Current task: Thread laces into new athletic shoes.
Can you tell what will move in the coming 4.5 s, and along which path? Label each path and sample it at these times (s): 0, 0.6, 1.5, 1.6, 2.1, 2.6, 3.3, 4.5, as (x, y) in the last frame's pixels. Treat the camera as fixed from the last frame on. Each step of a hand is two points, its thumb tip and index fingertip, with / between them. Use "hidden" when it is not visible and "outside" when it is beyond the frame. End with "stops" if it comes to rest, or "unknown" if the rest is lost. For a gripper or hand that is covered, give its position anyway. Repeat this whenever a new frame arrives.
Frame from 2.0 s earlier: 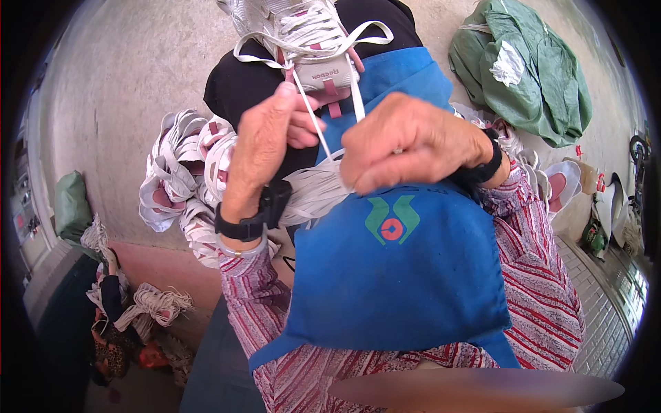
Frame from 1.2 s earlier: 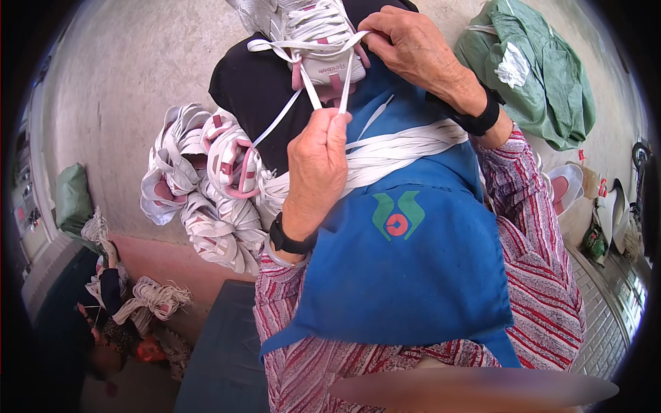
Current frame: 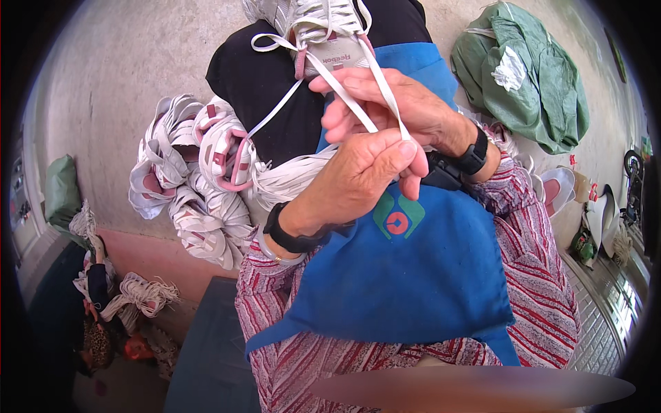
white and pink sneaker upper: (325, 33) (324, 39) (313, 19) (311, 16) (300, 15) (302, 17) (311, 27) (330, 18)
flat white shoelace: (325, 31) (321, 40) (312, 31) (309, 28) (296, 30) (297, 33) (305, 34) (345, 23)
left hand: (409, 146)/(413, 175) (246, 55)/(273, 46) (347, 52)/(348, 50) (346, 51)/(346, 51) (329, 53)/(332, 49) (336, 58)/(326, 54) (262, 47)/(280, 56) (307, 47)/(297, 36)
right hand: (348, 74)/(324, 94) (400, 34)/(385, 37) (386, 65)/(373, 52) (382, 56)/(371, 41) (359, 53)/(349, 42) (350, 57)/(343, 40) (331, 84)/(325, 69) (331, 66)/(328, 53)

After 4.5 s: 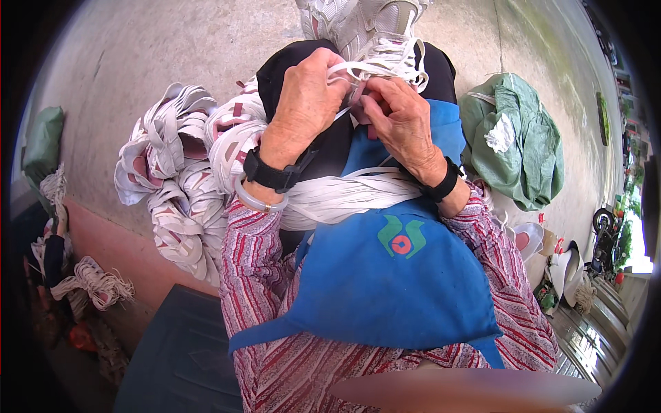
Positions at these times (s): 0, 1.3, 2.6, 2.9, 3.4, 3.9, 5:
white and pink sneaker upper: (386, 60) (384, 55) (229, 130) stops
white and pink sneaker upper: hidden hidden (341, 50) (340, 52) (335, 54) (342, 67) (359, 65)
flat white shoelace: (384, 66) (360, 69) hidden hidden hidden hidden hidden
flat white shoelace: hidden hidden hidden hidden (350, 37) (357, 42) (353, 80)
left hand: (349, 77)/(342, 64) (394, 138)/(378, 109) (354, 121)/(327, 58) (329, 105)/(329, 46) (327, 115)/(352, 63) (337, 123)/(344, 64) (305, 120)/(303, 144)
right hand: (364, 101)/(365, 89) (404, 25)/(394, 14) (344, 14)/(358, 10) (337, 12)/(352, 5) (379, 85)/(386, 75) (384, 84)/(387, 77) (493, 46)/(486, 45)

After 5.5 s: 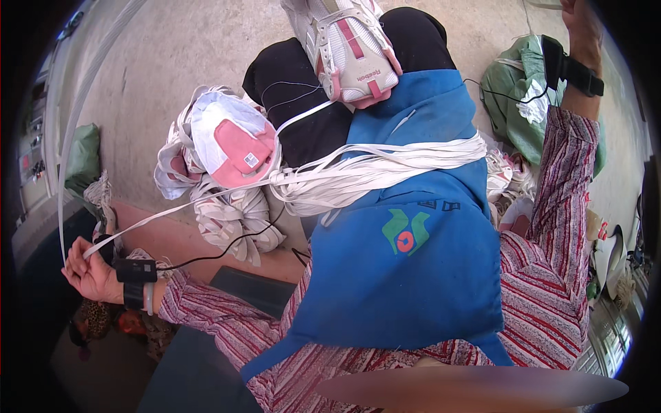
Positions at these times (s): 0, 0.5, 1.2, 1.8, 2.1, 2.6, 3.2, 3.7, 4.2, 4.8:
flat white shoelace: (108, 41) (271, 71) (310, 88) (306, 87) (279, 131) (310, 88) (312, 89) (281, 92) (302, 93) (348, 103)

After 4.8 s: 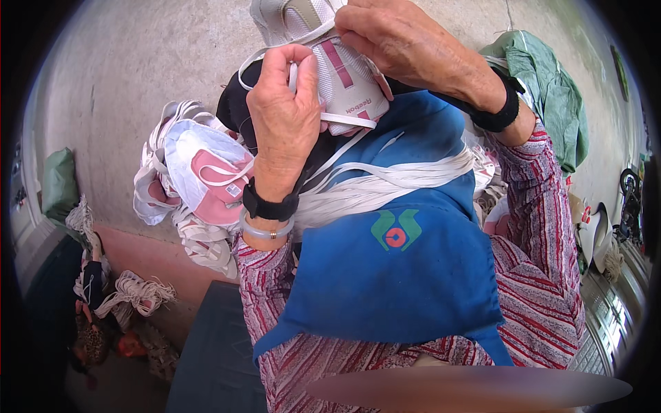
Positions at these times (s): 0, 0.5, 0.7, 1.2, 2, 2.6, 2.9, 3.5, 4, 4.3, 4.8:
flat white shoelace: (336, 119) (336, 117) (336, 121) (332, 124) (326, 125) (333, 126) (333, 134) (341, 138) (329, 124) (327, 120) (329, 115)
left hand: (314, 56)/(309, 53) (325, 51)/(316, 53) (318, 53)/(308, 58) (324, 66)/(304, 65) (309, 60)/(292, 65) (314, 59)/(299, 68) (316, 64)/(301, 76) (315, 85)/(305, 71) (293, 87)/(286, 78) (281, 71)/(275, 57) (273, 85)/(272, 70)
right hand: (353, 40)/(364, 36) (361, 47)/(363, 37) (349, 51)/(358, 42) (348, 56)/(351, 46) (341, 51)/(343, 43) (339, 43)/(339, 34) (351, 46)/(351, 40) (343, 63)/(344, 53) (335, 85)/(332, 74) (327, 84)/(321, 69) (321, 100)/(313, 77)

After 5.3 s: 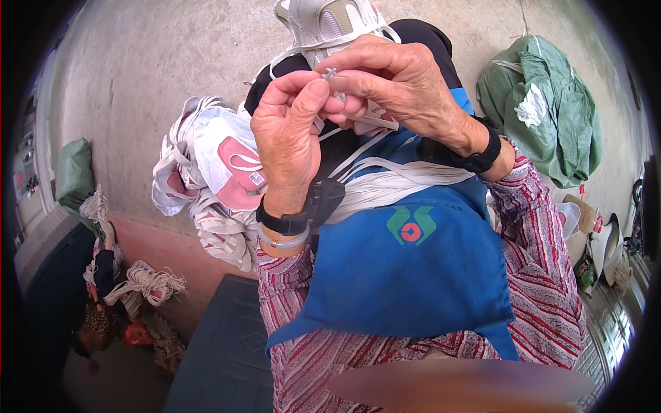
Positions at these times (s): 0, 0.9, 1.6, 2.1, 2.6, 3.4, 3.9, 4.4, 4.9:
white and pink sneaker upper: (341, 46) (349, 56) (352, 65) (362, 71) (362, 71) (362, 71) (362, 71) (350, 73) (362, 73)
flat white shoelace: (356, 116) hidden (237, 116) (305, 128) (333, 86) (319, 118) (307, 79) (319, 59) (331, 79)
right hand: (339, 77)/(327, 70) (384, 26)/(377, 19) (344, 57)/(328, 51) outside (432, 45)/(418, 35) (421, 56)/(418, 50) (403, 49)/(402, 34) (343, 53)/(338, 46) (371, 69)/(371, 55)

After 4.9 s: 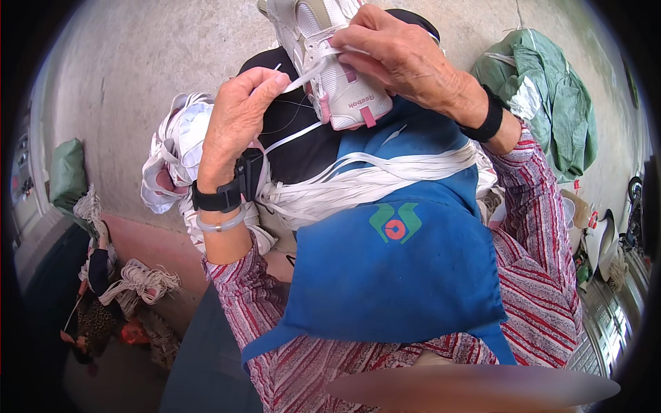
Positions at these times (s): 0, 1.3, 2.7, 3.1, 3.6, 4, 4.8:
white and pink sneaker upper: (336, 64) (330, 61) (336, 57) (335, 57) (334, 56) (337, 51) (347, 43)
flat white shoelace: (310, 72) (317, 50) (316, 41) (317, 41) (316, 39) (321, 35) (331, 13)
left hand: (285, 72)/(286, 88) (281, 58)/(285, 60) (301, 47)/(293, 46) (298, 50)/(287, 47) (303, 50)/(290, 40) (324, 64)/(291, 28) (344, 33)/(324, 26)
right hand: (351, 61)/(351, 46) (382, 17)/(377, 12) (361, 29)/(373, 30) (366, 24)/(379, 30) (356, 31)/(365, 27) (377, 63)/(366, 24) (370, 37)/(372, 30)

